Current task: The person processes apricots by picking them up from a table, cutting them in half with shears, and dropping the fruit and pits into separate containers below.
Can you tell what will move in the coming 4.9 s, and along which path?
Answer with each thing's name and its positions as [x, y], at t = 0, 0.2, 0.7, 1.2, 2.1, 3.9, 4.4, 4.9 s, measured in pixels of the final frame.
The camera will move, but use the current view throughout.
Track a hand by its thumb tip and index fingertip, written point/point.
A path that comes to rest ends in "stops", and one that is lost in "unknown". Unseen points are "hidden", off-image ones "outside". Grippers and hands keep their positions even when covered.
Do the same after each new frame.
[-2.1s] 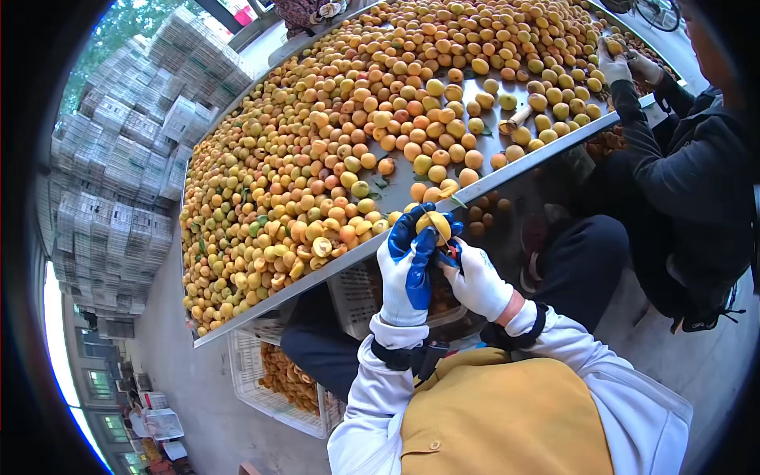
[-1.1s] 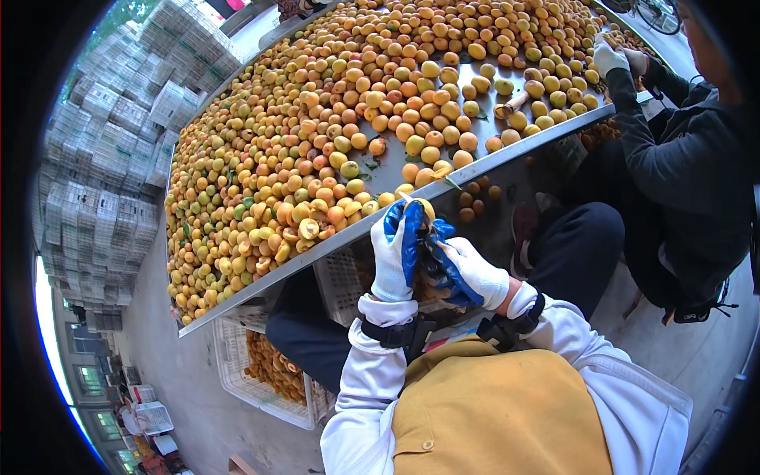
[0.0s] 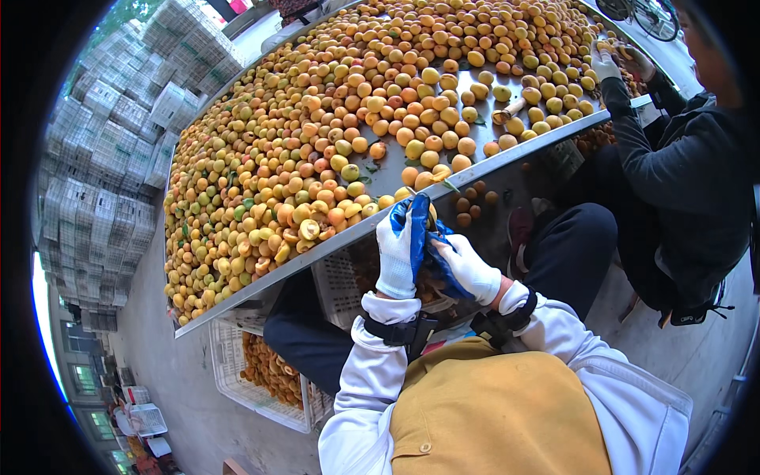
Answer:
red-handled cutting shears: [433, 235] [430, 238] [440, 232] [433, 234] [471, 195] [447, 262] [459, 189] [384, 223]
yellow-orange apricot: [424, 214] [421, 217] [422, 209] [419, 212] [450, 228] hidden [439, 219] [372, 243]
left hand: [418, 201]/[427, 210] [410, 206]/[423, 211] [413, 209]/[433, 204] [417, 208]/[428, 216] [460, 238]/[435, 196] [457, 256]/[449, 222] [363, 200]/[366, 196] [338, 223]/[376, 208]
right hand: [427, 239]/[418, 248] [427, 242]/[417, 252] [428, 242]/[430, 239] [429, 237]/[423, 250] [462, 205]/[446, 200] [435, 273]/[433, 240] [444, 193]/[436, 205] [376, 232]/[378, 227]

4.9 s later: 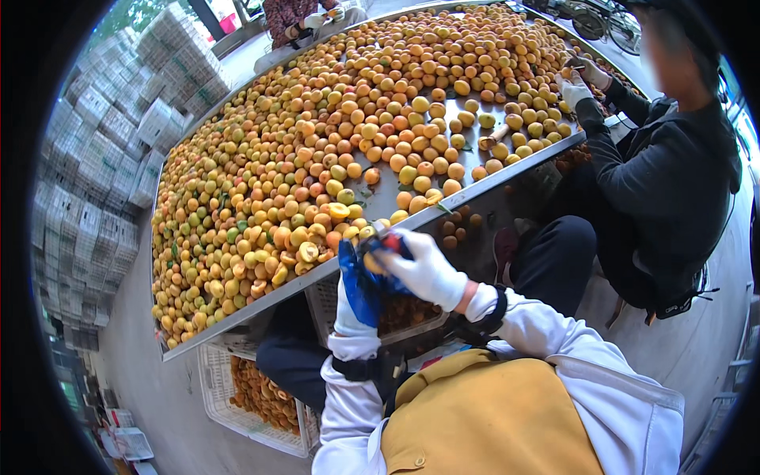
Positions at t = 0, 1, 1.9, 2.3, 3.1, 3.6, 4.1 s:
red-handled cutting shears: [387, 241] [385, 221] [529, 176] [518, 185] [476, 212] stops
yellow-orange apricot: [375, 261] [224, 272] hidden hidden hidden hidden hidden
blushed orange apricot: hidden hidden hidden [458, 134] [451, 167] [474, 176] [477, 187]
left hand: [342, 242]/[377, 228] [227, 278]/[213, 274] [445, 168]/[461, 155] [463, 153]/[461, 124] [451, 181]/[429, 140] [475, 188]/[458, 151] [468, 185]/[474, 181]
right hand: [380, 249]/[381, 245] [379, 230]/[385, 229] [523, 181]/[516, 180] [512, 196]/[509, 190] [470, 226]/[468, 220] stops

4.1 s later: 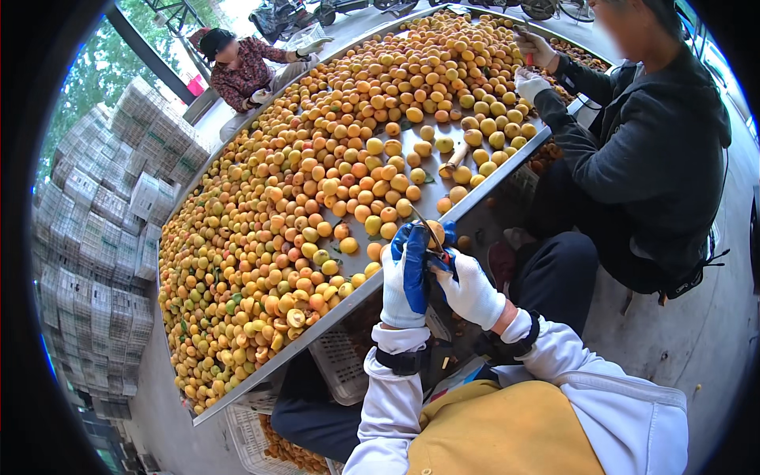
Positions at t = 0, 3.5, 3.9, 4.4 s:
red-handled cutting shears: [443, 254] [455, 238] [424, 266] [427, 257]
orange apricot: hidden [397, 212] [375, 237] [405, 238]
left hand: [419, 237]/[429, 227] [395, 220]/[390, 204] [376, 250]/[370, 220] [397, 246]/[408, 230]
right hand: [434, 270]/[431, 262] [448, 251]/[445, 244] [422, 280]/[420, 268] [419, 271]/[415, 260]

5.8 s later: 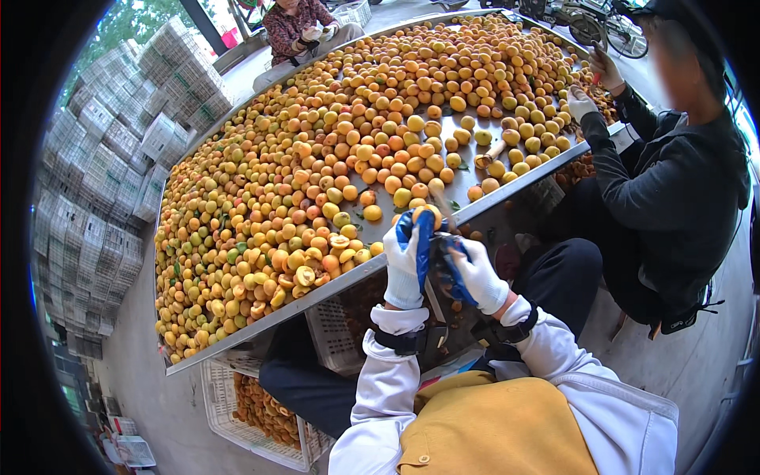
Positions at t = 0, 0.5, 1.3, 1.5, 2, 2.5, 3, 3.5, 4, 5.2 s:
red-handled cutting shears: [451, 232] [463, 218] [259, 296] [287, 279] [500, 193] [467, 217] [454, 234] [453, 239] [458, 239] [444, 242]
orange apricot: [426, 217] [449, 244] [236, 323] hidden hidden hidden hidden hidden hidden hidden
orange apricot: hidden [414, 227] [414, 227] [414, 227] [411, 220] [407, 212] [401, 200] [415, 210] [442, 216] [433, 212]
left hand: [425, 218]/[429, 216] [448, 246]/[442, 232] [389, 235]/[371, 219] [410, 226]/[399, 213] [403, 233]/[393, 222] [420, 224]/[399, 211] [404, 222]/[393, 186] [413, 224]/[411, 191] [432, 222]/[440, 204] [429, 210]/[438, 209]
right hand: [445, 244]/[433, 248] [463, 229]/[453, 239] [265, 300]/[267, 289] [278, 299]/[286, 283] [489, 198]/[482, 206] [461, 226]/[462, 217] [449, 247]/[446, 239] [453, 255]/[449, 247] [449, 250]/[446, 243] [434, 247]/[435, 244]

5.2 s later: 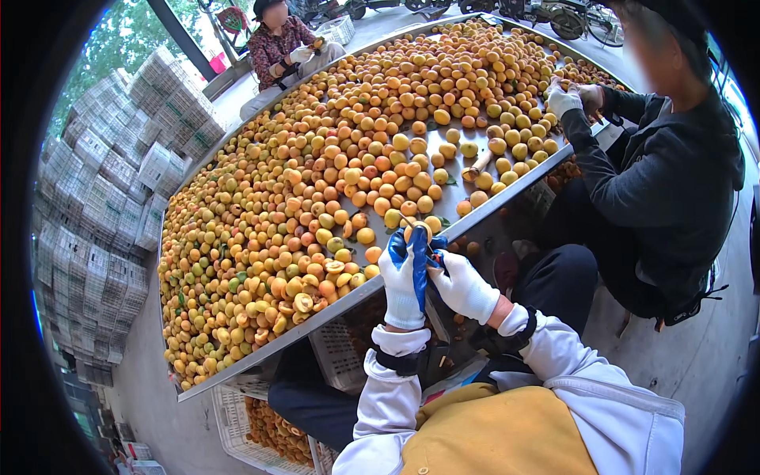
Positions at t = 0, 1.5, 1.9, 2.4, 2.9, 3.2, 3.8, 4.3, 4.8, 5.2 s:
red-handled cutting shears: [435, 260] [458, 222] [240, 344] [466, 235] [451, 266] [454, 269] [451, 264] [462, 256] [456, 241] [439, 249]
orange apricot: [418, 234] [431, 234] [218, 401] hidden hidden hidden hidden hidden hidden hidden
golden orange apricot: [373, 254] [373, 254] [373, 254] [376, 233] [412, 228] [412, 236] [438, 240] [414, 241] [439, 267] [411, 276]
left hand: [415, 232]/[424, 229] [357, 253]/[333, 240] [379, 261]/[361, 246] [380, 240]/[374, 227] [408, 243]/[401, 209] [412, 252]/[401, 212] [436, 247]/[434, 228] [413, 243]/[425, 231] [449, 278]/[436, 250] [397, 273]/[403, 260]
right hand: [425, 266]/[426, 263] [440, 223]/[430, 231] [231, 361]/[240, 343] [452, 251]/[442, 249] [447, 282]/[443, 270] [450, 286]/[447, 276] [438, 275]/[437, 270] [457, 263]/[443, 269] [448, 255]/[435, 254] [432, 256]/[417, 263]

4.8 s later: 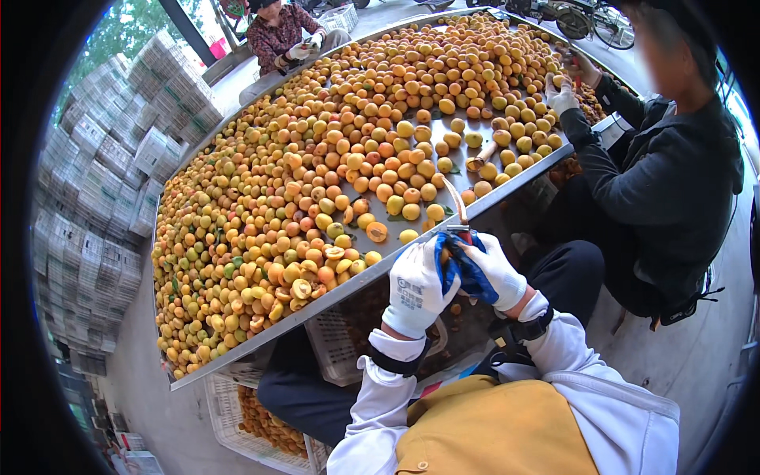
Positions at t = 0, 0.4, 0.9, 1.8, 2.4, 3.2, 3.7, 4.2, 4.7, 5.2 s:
red-handled cutting shears: [462, 229] [445, 236] [369, 242] [505, 189] [461, 239] [447, 258] [446, 250] [436, 255] stops
golden orange apricot: [445, 254] [420, 259] [352, 267] hidden hidden hidden hidden hidden hidden hidden
yellow apricot: [408, 236] hidden hidden hidden [408, 210] [411, 229] [432, 227] [433, 233] [420, 233] [417, 236]
left hand: [454, 266]/[441, 238] [402, 259]/[408, 247] [332, 256]/[333, 248] [448, 210]/[431, 209] [415, 219]/[407, 196] [413, 240]/[387, 199] [419, 231]/[424, 212] [427, 231]/[436, 225] [411, 239]/[418, 222] [407, 234]/[417, 222]
right hand: [453, 243]/[440, 242] [437, 244]/[422, 250] [362, 247]/[346, 262] [503, 200]/[485, 193] [457, 254]/[451, 244] [442, 272]/[441, 264] [438, 261]/[437, 247] [440, 264]/[429, 279] [431, 264]/[431, 264] [425, 261]/[426, 261]

